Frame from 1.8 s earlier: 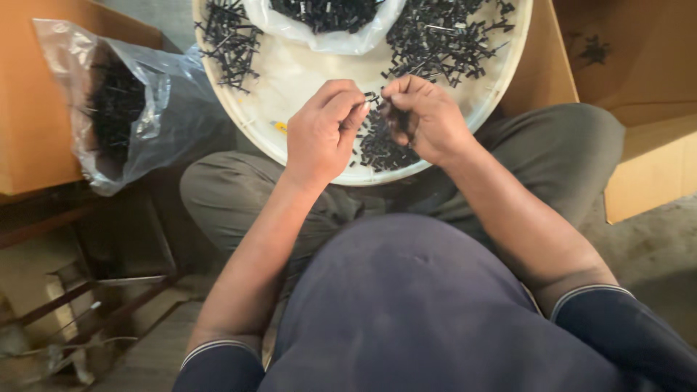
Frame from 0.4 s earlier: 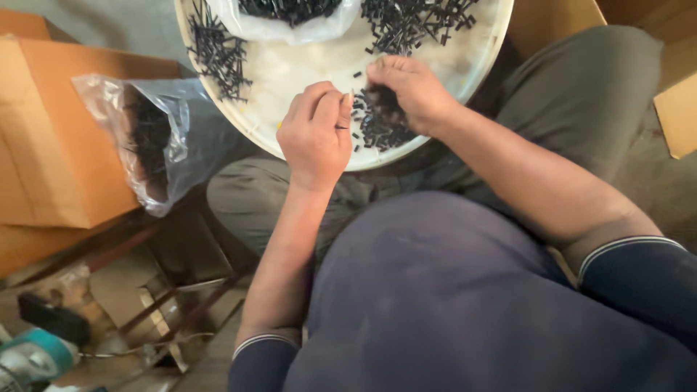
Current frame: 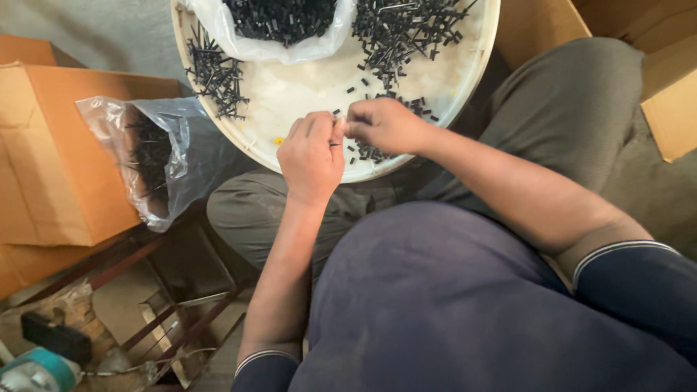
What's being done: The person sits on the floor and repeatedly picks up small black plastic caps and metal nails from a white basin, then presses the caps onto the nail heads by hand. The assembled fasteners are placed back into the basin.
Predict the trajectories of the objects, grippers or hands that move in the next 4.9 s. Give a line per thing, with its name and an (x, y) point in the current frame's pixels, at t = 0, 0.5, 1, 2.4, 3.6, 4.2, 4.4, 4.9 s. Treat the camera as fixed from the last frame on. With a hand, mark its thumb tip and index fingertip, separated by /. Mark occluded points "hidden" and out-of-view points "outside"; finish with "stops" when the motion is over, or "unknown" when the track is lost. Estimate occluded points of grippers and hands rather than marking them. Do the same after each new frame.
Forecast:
bunch of bare black plastic stems: (309, 145) (294, 139) (299, 151) (309, 137) hidden (312, 152) (312, 146) (300, 145)
left hand: (339, 123)/(330, 130) (274, 121)/(281, 122) (280, 133)/(290, 128) (321, 117)/(319, 116) (332, 136)/(328, 131) (324, 131)/(318, 126) (322, 125)/(321, 127) (314, 123)/(312, 129)
right hand: (344, 129)/(355, 132) (353, 136)/(355, 129) (357, 88)/(355, 64) (353, 111)/(347, 96) (350, 122)/(351, 118) (351, 113)/(352, 117) (344, 128)/(354, 122) (350, 108)/(345, 106)

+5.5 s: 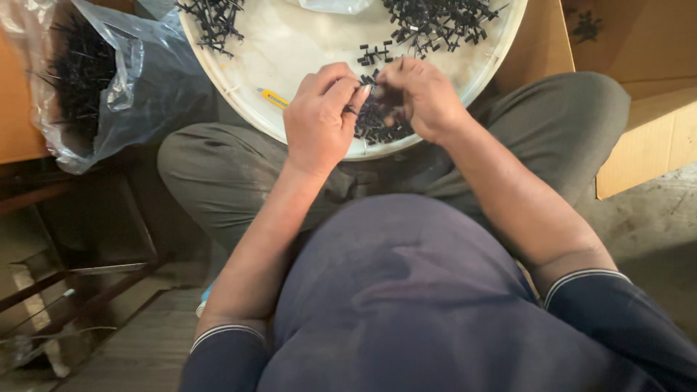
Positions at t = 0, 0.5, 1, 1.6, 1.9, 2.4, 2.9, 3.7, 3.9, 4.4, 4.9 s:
bunch of bare black plastic stems: (351, 109) (356, 125) (305, 102) (354, 100) (340, 94) (339, 102) (339, 98) (318, 79) (334, 87) (353, 93) (325, 104)
black plastic sprue with caps: (368, 81) (364, 103) hidden hidden hidden hidden hidden hidden hidden hidden hidden
black plastic sprue with caps: (375, 53) (375, 53) (375, 53) (361, 73) (366, 74) (376, 75) (372, 73) (359, 68) (370, 65) hidden hidden
left hand: (366, 91)/(356, 92) (359, 111)/(352, 112) (304, 77)/(302, 82) (357, 99)/(357, 78) (359, 80)/(356, 81) (378, 90)/(370, 90) (364, 75)/(355, 70) (347, 59)/(331, 73) (368, 63)/(345, 76) (373, 61)/(354, 72) (324, 71)/(320, 89)
right hand: (391, 71)/(386, 82) (361, 116)/(369, 122) (408, 61)/(408, 55) (372, 74)/(382, 71) (373, 68)/(374, 66) (372, 76)/(383, 82) (379, 67)/(378, 84) (383, 63)/(375, 62) (370, 73)/(374, 75) (388, 63)/(382, 71) (354, 111)/(365, 109)

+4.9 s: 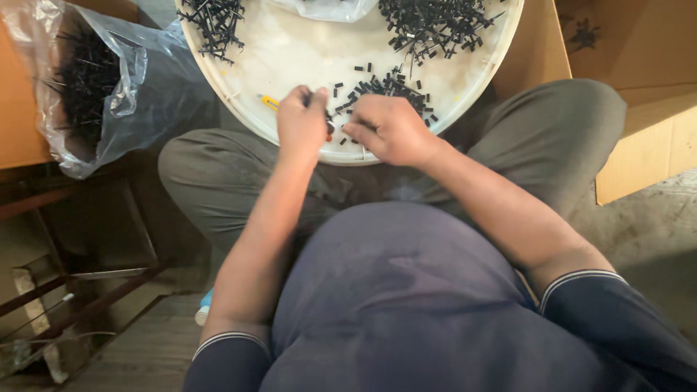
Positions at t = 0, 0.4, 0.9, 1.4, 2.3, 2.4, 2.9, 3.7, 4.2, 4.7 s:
bunch of bare black plastic stems: (326, 118) (310, 115) (330, 129) (358, 120) (358, 139) (358, 141) (348, 126) (333, 104) (328, 104) (317, 98)
black plastic sprue with caps: hidden (423, 74) (397, 90) (378, 95) (372, 92) (376, 94) (361, 88) (366, 93) (357, 90) (367, 84)
left hand: (324, 86)/(320, 103) (304, 86)/(306, 86) (331, 97)/(338, 95) (380, 118)/(367, 103) (374, 111)/(366, 105) (378, 113)/(371, 105) (356, 92)/(349, 90) (357, 86)/(362, 95) (353, 89)/(355, 94) (365, 94)/(360, 94)
right hand: (353, 124)/(363, 123) (418, 58)/(419, 57) (395, 95)/(395, 86) (388, 74)/(400, 82) (375, 83)/(388, 93) (383, 71)/(392, 87) (369, 86)/(371, 100) (378, 81)/(379, 91) (389, 63)/(381, 77) (373, 82)/(379, 92)

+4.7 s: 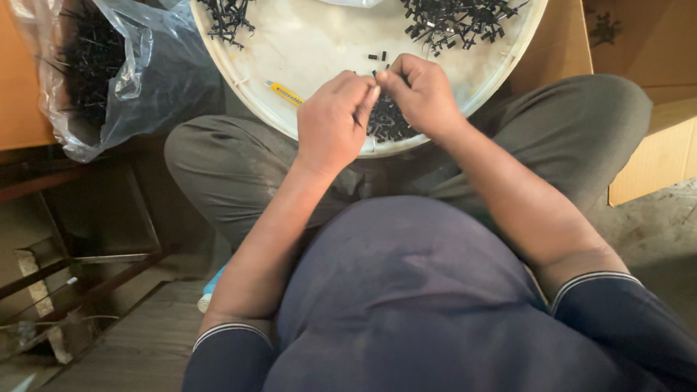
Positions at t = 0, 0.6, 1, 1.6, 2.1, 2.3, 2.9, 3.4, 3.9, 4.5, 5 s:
bunch of bare black plastic stems: (324, 90) (311, 84) (304, 80) outside hidden hidden hidden hidden hidden hidden hidden
black plastic sprue with caps: hidden hidden hidden hidden hidden hidden (477, 10) (403, 50) (386, 70) (383, 70) (362, 64)
left hand: (377, 87)/(372, 87) (360, 86)/(354, 91) (288, 56)/(289, 58) outside outside (315, 78)/(302, 63) (355, 75)/(349, 66) (383, 86)/(362, 36) (377, 77)/(379, 65) (373, 75)/(383, 72) (367, 67)/(370, 60)
right hand: (382, 74)/(388, 84) (369, 105)/(379, 106) (397, 62)/(405, 68) (401, 97)/(399, 89) (417, 82)/(419, 69) (460, 8)/outside (459, 17)/outside (406, 57)/(419, 34) (395, 76)/(406, 74) (394, 74)/(398, 68) (425, 41)/(415, 47)

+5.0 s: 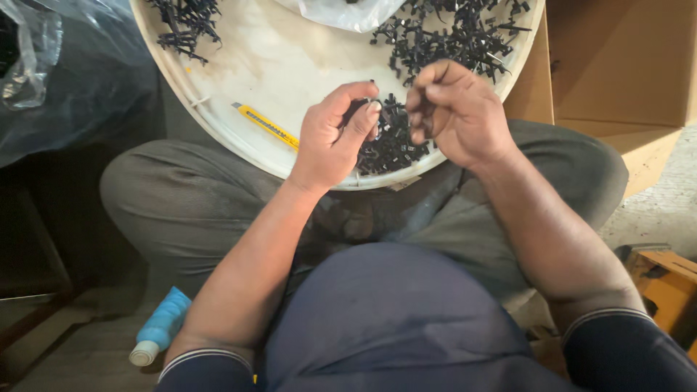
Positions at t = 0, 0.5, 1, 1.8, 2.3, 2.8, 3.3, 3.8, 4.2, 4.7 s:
black plastic sprue with caps: (370, 103) (384, 107) (374, 103) (394, 109) (379, 104) hidden hidden hidden hidden hidden
left hand: (378, 109)/(378, 99) (372, 102)/(377, 103) (372, 101)/(373, 99) (396, 124)/(390, 107) (372, 99)/(367, 102) (398, 123)/(390, 118) (382, 103)/(371, 117) (381, 118)/(367, 127) (343, 95)/(344, 96) (373, 114)/(372, 89)
right hand: (439, 83)/(425, 87) (393, 119)/(406, 115) (419, 105)/(414, 90) (393, 122)/(398, 117) (395, 115)/(395, 101) (409, 93)/(407, 111) (389, 130)/(398, 126) (524, 30)/(517, 32) (469, 59)/(486, 53) (442, 84)/(448, 82)

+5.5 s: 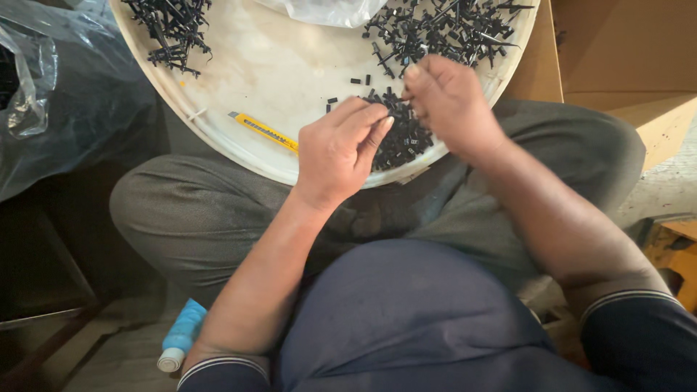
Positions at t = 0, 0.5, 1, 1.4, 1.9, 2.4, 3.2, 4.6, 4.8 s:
black plastic sprue with caps: (392, 107) (383, 104) (343, 98) (380, 102) (378, 106) (325, 104) hidden hidden hidden
black plastic sprue with caps: hidden hidden hidden hidden hidden hidden (431, 43) (362, 100) (355, 93)
left hand: (387, 116)/(380, 112) (374, 104)/(368, 109) (356, 92)/(357, 110) (381, 105)/(365, 123) (377, 102)/(362, 109) (329, 83)/(326, 109) (350, 99)/(358, 96) (366, 106)/(360, 110) (363, 103)/(360, 107)
right hand: (410, 75)/(413, 94) (389, 116)/(397, 112) (423, 93)/(425, 93) (393, 111)/(399, 107) (408, 95)/(403, 106) (380, 148)/(396, 144) (434, 44)/(445, 34) (395, 116)/(393, 105) (405, 92)/(406, 82)

